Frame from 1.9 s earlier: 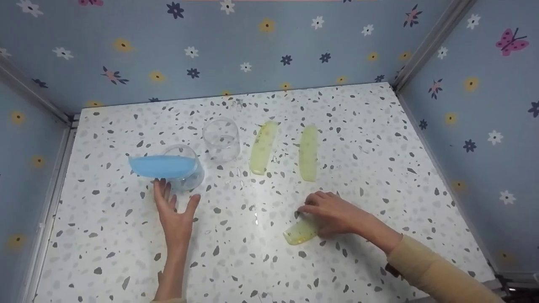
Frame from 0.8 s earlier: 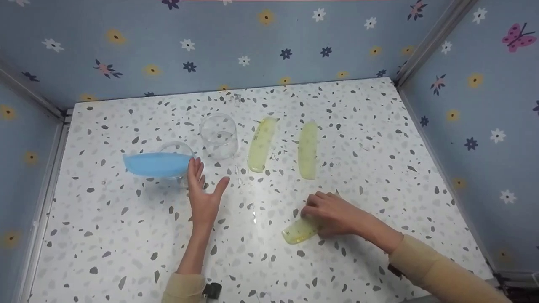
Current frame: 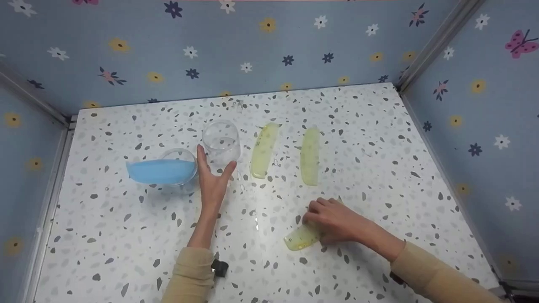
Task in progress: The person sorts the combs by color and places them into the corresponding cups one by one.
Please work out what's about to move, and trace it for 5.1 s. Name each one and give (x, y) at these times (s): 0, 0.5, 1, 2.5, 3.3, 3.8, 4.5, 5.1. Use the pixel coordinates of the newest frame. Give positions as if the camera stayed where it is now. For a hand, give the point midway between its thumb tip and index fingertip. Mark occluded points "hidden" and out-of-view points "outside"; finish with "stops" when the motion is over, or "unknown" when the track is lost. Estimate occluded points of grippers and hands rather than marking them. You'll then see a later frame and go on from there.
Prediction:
clear plastic cup: (221, 142) (221, 142) (221, 141) (229, 149) (234, 160) (238, 166) (241, 171) (243, 174)
yellow-green comb: (312, 232) (311, 232) (312, 231) (312, 232) (311, 230) (306, 215) (296, 185) (287, 167)
left hand: (210, 149) (210, 141) (212, 135) (220, 144) (225, 154) (229, 160) (232, 164) (233, 167)
right hand: (308, 226) (308, 228) (307, 231) (307, 232) (307, 227) (301, 213) (290, 184) (278, 167)

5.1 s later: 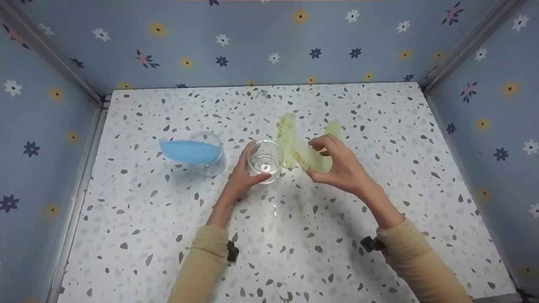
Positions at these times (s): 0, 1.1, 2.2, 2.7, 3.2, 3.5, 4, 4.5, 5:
yellow-green comb: (310, 157) (276, 134) (264, 146) (261, 148) (257, 158) stops
right hand: (302, 154) (270, 133) (258, 144) (259, 145) (264, 138) (270, 130) (279, 123) (281, 123) (281, 127)

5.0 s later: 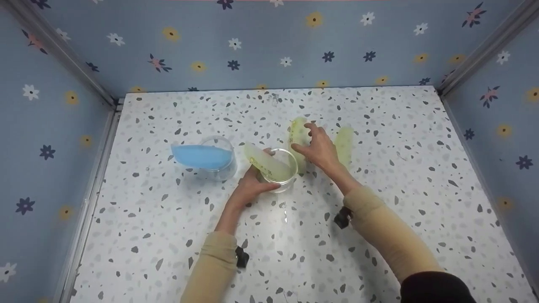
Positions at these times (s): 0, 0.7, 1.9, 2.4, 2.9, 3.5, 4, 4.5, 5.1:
yellow-green comb: (298, 145) (298, 143) (298, 142) (301, 135) (308, 124) (313, 112) (311, 106) (298, 113) (289, 128)
right hand: (293, 132) (290, 135) (292, 142) (298, 135) (305, 121) (307, 113) (304, 109) (293, 116) (284, 130)

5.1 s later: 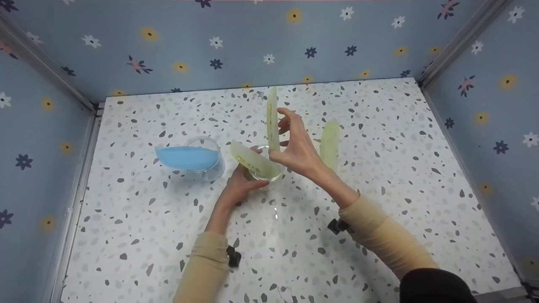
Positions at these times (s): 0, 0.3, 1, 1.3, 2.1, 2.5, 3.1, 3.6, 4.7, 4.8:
yellow-green comb: (273, 125) (269, 133) (266, 144) (267, 149) (256, 157) stops
right hand: (269, 127) (266, 132) (262, 143) (262, 146) (273, 137) (286, 131) (301, 128) (312, 126) (322, 134) (321, 134)

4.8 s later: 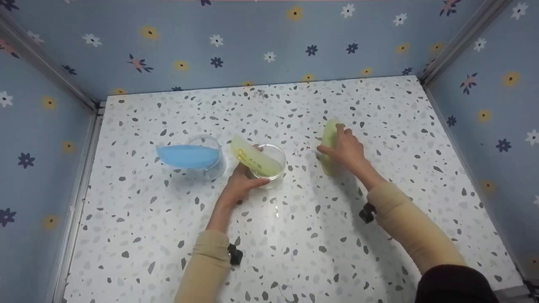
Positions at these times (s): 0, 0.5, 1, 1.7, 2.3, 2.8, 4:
yellow-green comb: (328, 146) (329, 144) (330, 143) (331, 143) (332, 139) (331, 131) (319, 100)
right hand: (323, 132) (321, 136) (322, 138) (324, 138) (325, 134) (321, 125) (301, 103)

